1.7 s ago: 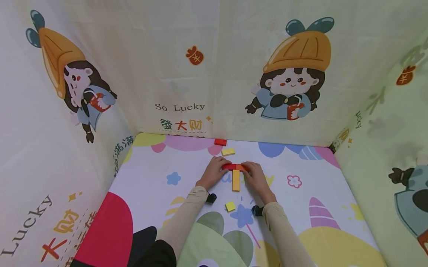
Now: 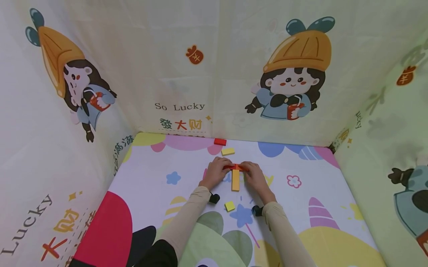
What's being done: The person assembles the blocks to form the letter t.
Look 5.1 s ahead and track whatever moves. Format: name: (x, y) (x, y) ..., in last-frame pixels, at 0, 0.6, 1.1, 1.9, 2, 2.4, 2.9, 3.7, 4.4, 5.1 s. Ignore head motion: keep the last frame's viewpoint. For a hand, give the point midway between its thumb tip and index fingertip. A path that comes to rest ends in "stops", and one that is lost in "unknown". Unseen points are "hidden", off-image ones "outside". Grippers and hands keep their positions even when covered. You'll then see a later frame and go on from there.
left hand: (232, 168) (233, 168) (233, 168) (234, 170) (234, 170) (235, 170) (235, 172) (235, 176) (235, 176) (236, 179)

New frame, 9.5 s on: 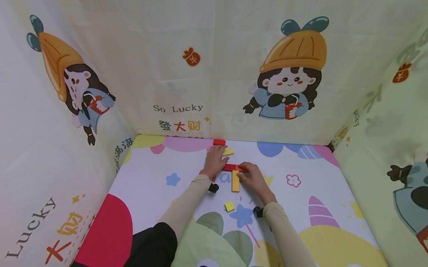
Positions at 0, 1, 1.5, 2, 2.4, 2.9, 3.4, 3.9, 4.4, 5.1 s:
short yellow rectangular block: (229, 151) (229, 153) (232, 156) (234, 157) stops
left hand: (228, 154) (227, 154) (232, 155) (235, 158) (235, 158) (232, 163) stops

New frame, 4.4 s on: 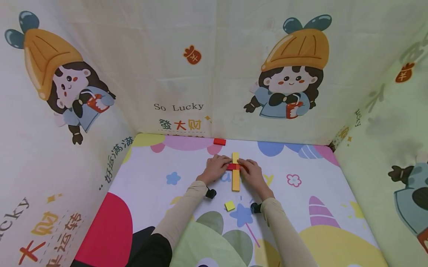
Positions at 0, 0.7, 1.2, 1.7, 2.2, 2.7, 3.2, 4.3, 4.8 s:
right hand: (239, 165) (238, 165) (238, 167) (237, 169) (237, 169) (237, 169) (237, 169) (241, 169) (242, 176)

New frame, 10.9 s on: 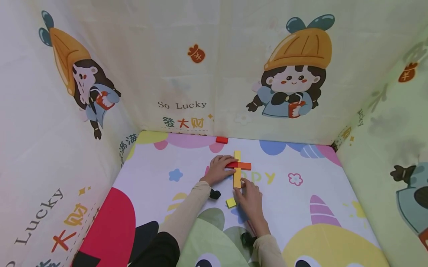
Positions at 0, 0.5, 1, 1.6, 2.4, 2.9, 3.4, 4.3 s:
small lemon-yellow square block: (231, 202) (231, 202) (231, 202) (231, 203) (233, 201) (237, 197) (239, 195) (239, 194)
right hand: (238, 186) (236, 196) (231, 202) (229, 205) (232, 204) (236, 200) (239, 199) (240, 197)

